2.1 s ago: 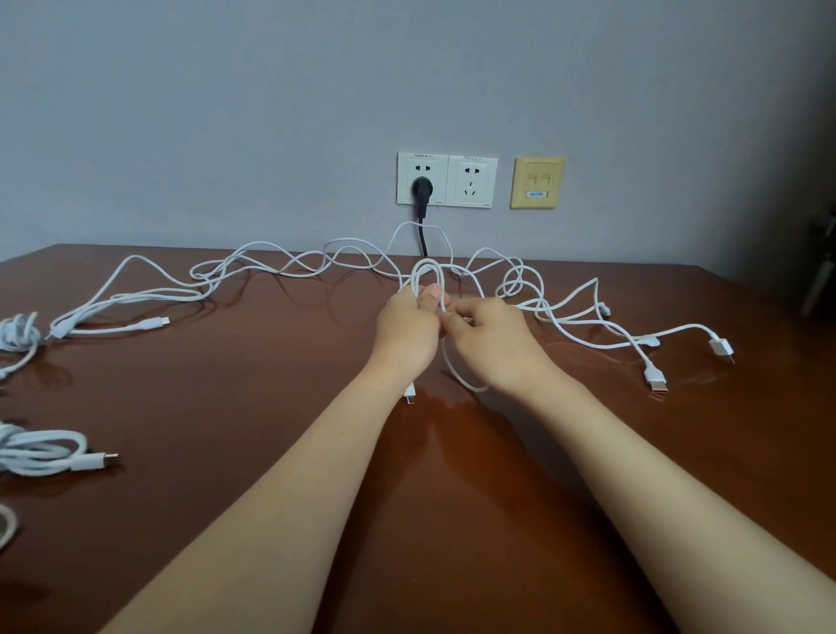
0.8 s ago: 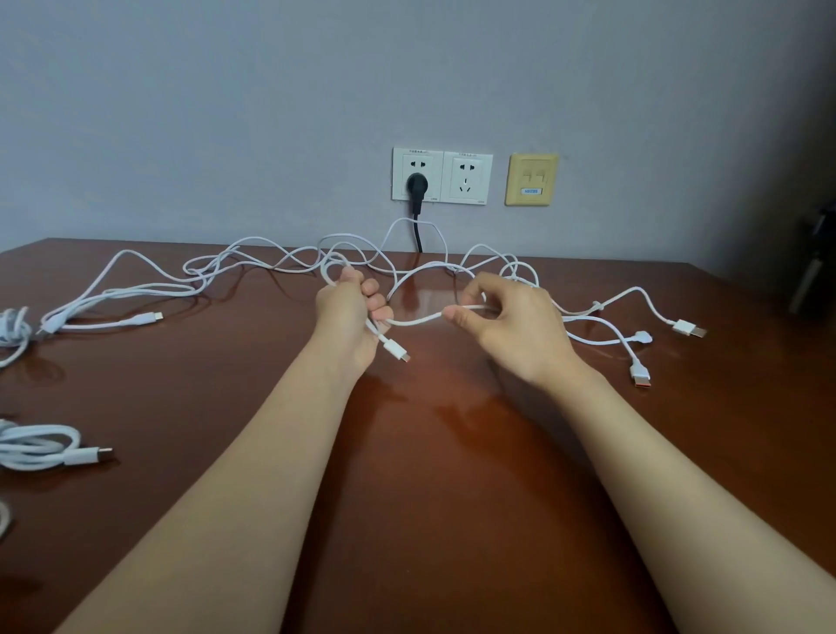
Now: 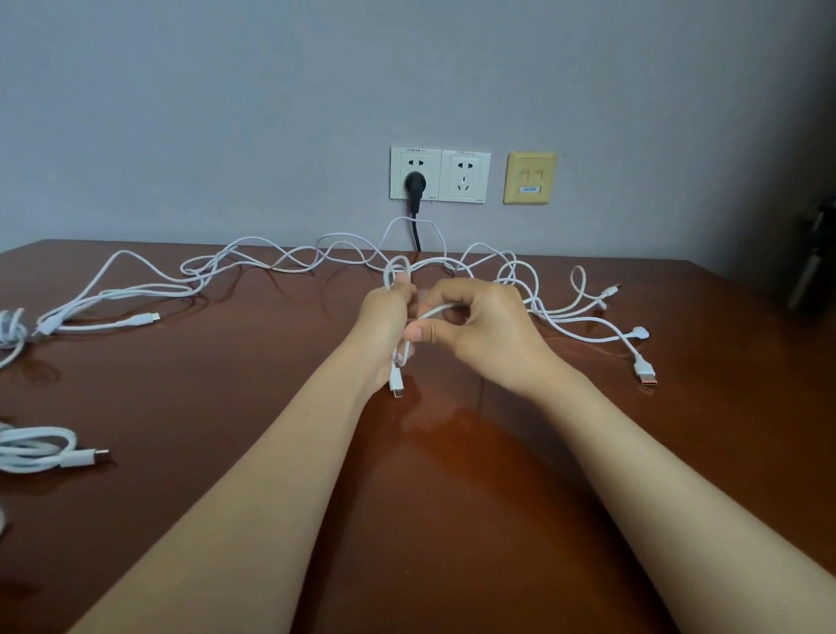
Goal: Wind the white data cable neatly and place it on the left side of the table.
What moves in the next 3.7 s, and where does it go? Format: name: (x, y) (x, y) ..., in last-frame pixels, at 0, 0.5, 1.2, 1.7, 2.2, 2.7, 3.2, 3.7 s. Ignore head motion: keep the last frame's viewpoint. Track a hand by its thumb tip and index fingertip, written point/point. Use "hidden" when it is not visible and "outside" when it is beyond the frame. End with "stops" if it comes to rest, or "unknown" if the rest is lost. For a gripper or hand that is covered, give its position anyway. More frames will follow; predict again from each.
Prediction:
white data cable: (405, 314) (430, 318) (452, 302) (448, 290) (452, 298) (450, 290) (422, 273) (438, 273)
left hand: (403, 274)/(420, 299) (427, 241)/(456, 311) (484, 295)/(491, 307) (463, 292)/(464, 296) (474, 295)/(479, 324) (468, 284)/(470, 315) (430, 270)/(439, 297) (448, 270)/(460, 281)
right hand: (401, 332)/(419, 327) (426, 312)/(430, 299) (475, 309)/(460, 282) (469, 277)/(464, 289) (476, 282)/(467, 287) (469, 274)/(465, 277) (476, 283)/(463, 296) (453, 295)/(455, 318)

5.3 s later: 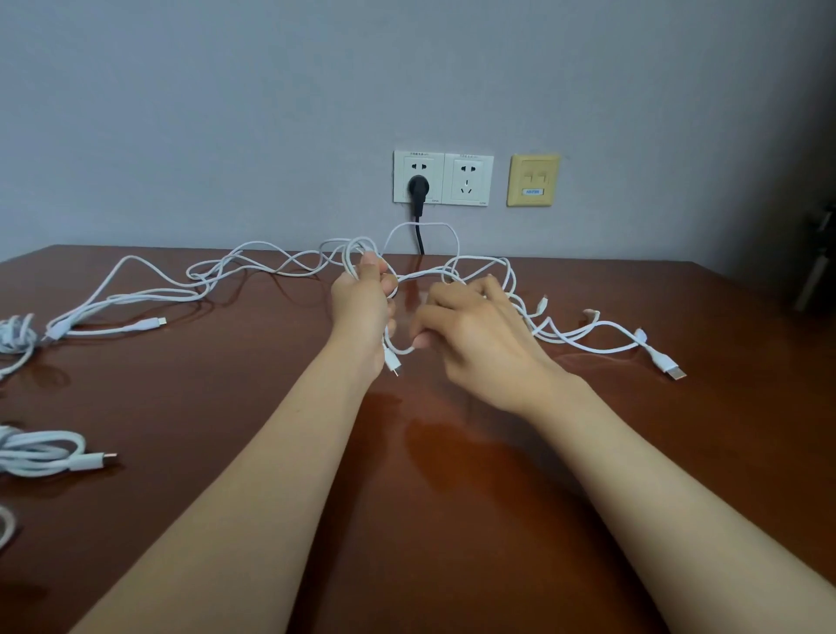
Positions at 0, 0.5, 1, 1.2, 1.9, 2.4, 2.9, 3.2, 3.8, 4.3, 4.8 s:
white data cable: (372, 288) (439, 313) (454, 324) (450, 317) (421, 278) (439, 270) (388, 257) (372, 257) (372, 270) (473, 299) (485, 314)
left hand: (369, 252)/(388, 269) (427, 241)/(460, 306) (494, 314)/(468, 343) (484, 311)/(474, 334) (434, 264)/(445, 294) (455, 265)/(461, 274) (394, 234)/(407, 260) (375, 231)/(383, 262) (377, 247)/(392, 268) (473, 302)/(494, 288) (492, 326)/(515, 300)
right hand: (432, 334)/(420, 339) (414, 335)/(474, 292) (462, 335)/(484, 313) (482, 326)/(481, 305) (471, 276)/(470, 293) (460, 275)/(459, 320) (439, 326)/(456, 346) (481, 321)/(465, 305) (467, 290)/(440, 275) (458, 255)/(468, 301) (479, 268)/(484, 282)

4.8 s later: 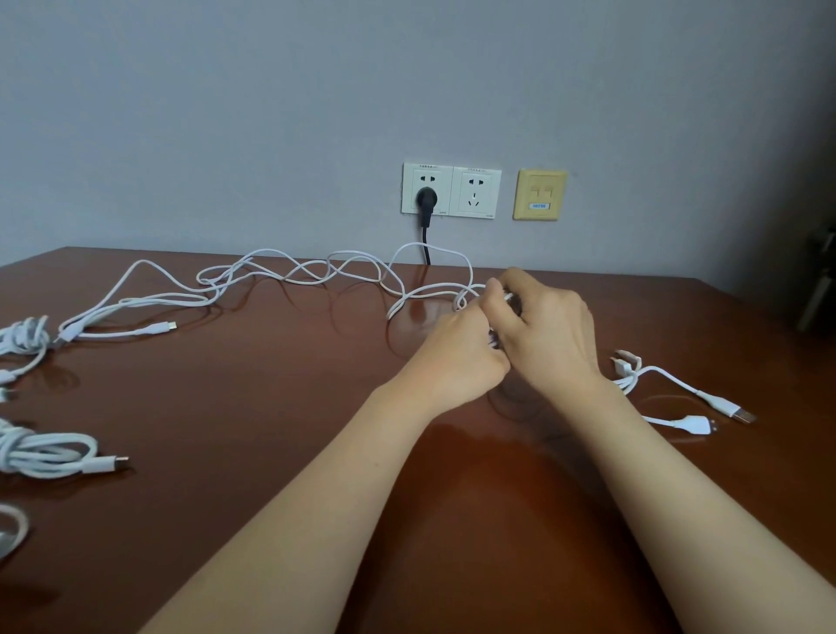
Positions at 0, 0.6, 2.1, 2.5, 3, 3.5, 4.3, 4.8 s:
white data cable: (494, 327) (507, 330) (489, 307) (450, 292) (468, 340) (502, 302) (467, 325) (514, 318)
left hand: (500, 339)/(523, 314) (500, 315)/(514, 350) (471, 306)/(491, 337) (427, 296)/(440, 323) (438, 338)/(450, 324) (467, 311)/(492, 325) (448, 326)/(459, 319) (492, 323)/(504, 345)
right hand: (490, 282)/(493, 295) (533, 276)/(541, 310) (499, 304)/(501, 323) (449, 308)/(464, 333) (465, 309)/(479, 314) (514, 310)/(512, 321) (476, 297)/(469, 316) (518, 327)/(513, 331)

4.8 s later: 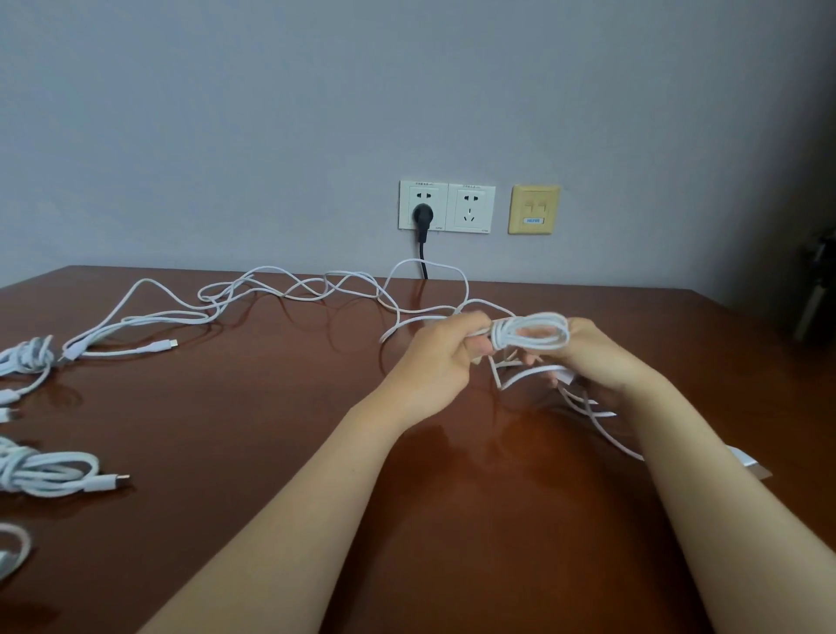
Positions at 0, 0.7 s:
white data cable: (506, 333) (435, 299)
left hand: (485, 339)/(496, 360) (423, 300)/(418, 301)
right hand: (510, 342)/(505, 346) (444, 322)/(444, 334)

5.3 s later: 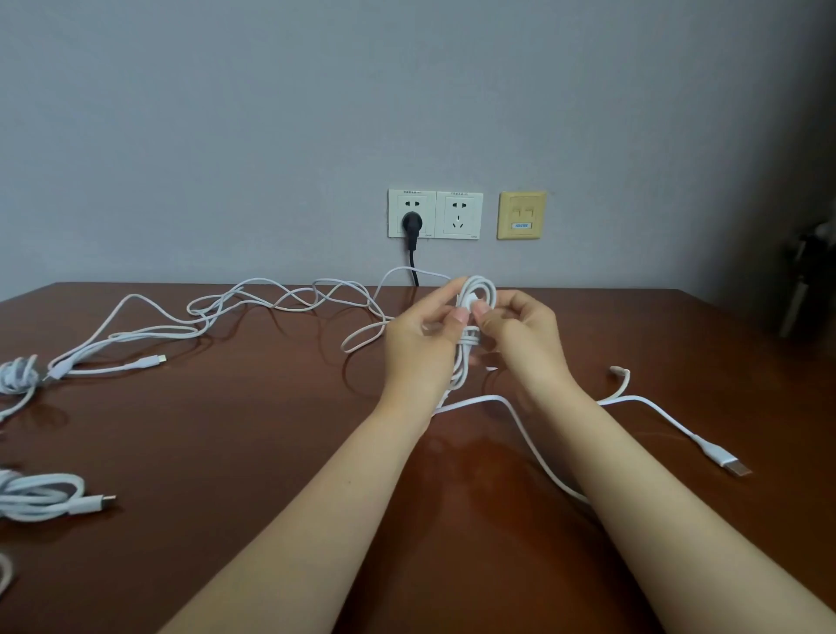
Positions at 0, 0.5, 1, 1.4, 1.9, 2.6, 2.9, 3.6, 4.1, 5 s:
white data cable: (468, 329) (451, 332) (413, 335) (358, 303) (128, 346) (60, 432) (81, 428) stops
white data cable with large USB plug: (372, 327) (372, 327) (372, 327) (372, 327) (372, 327) (372, 327) (372, 327) (372, 327) (431, 303) (438, 342)
right hand: (473, 304)/(470, 308) (459, 321)/(460, 289) (420, 353)/(424, 324) (399, 345)/(404, 338) (206, 362)/(203, 367) (134, 423)/(146, 422) (243, 377)/(236, 376) (425, 406)/(414, 400) (433, 374)/(421, 351) (506, 289)/(475, 311)

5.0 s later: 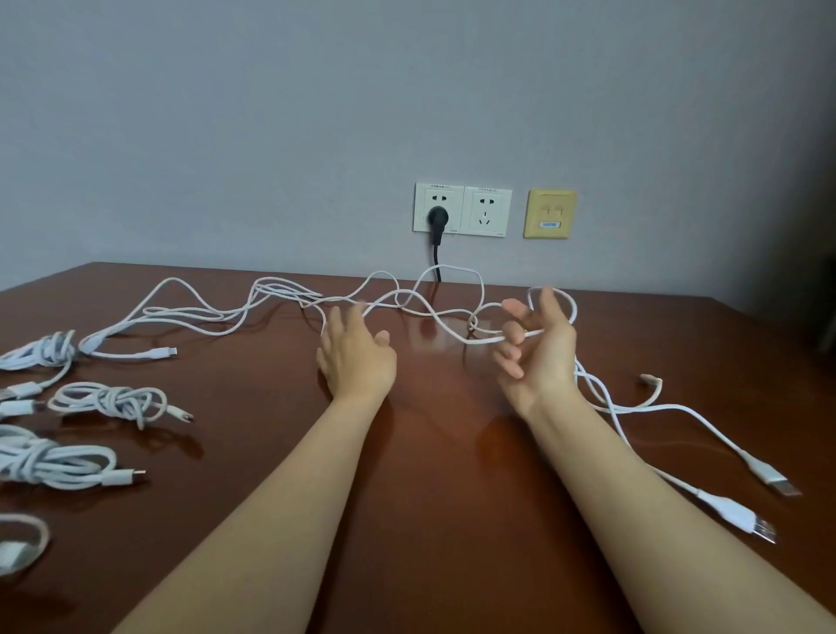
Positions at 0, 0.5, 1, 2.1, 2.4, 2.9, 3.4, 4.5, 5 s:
white data cable with large USB plug: (464, 339) (439, 337) (459, 327) (501, 327) (516, 316) (506, 321) (522, 290) (506, 305) (484, 327)
left hand: (375, 330)/(360, 301) (412, 316)/(427, 315) (434, 339)/(438, 331) (435, 358)/(461, 324) (406, 327)/(399, 315) (410, 301)/(421, 310) (426, 357)/(450, 362) (446, 342)/(475, 338) (433, 331)/(457, 323)
right hand: (536, 287)/(503, 308) (433, 382)/(432, 341) (447, 327)/(435, 345) (513, 282)/(477, 285) (519, 284)/(498, 275) (432, 339)/(432, 345) (527, 284)/(502, 274) (495, 303)/(473, 316) (459, 335)/(455, 351)

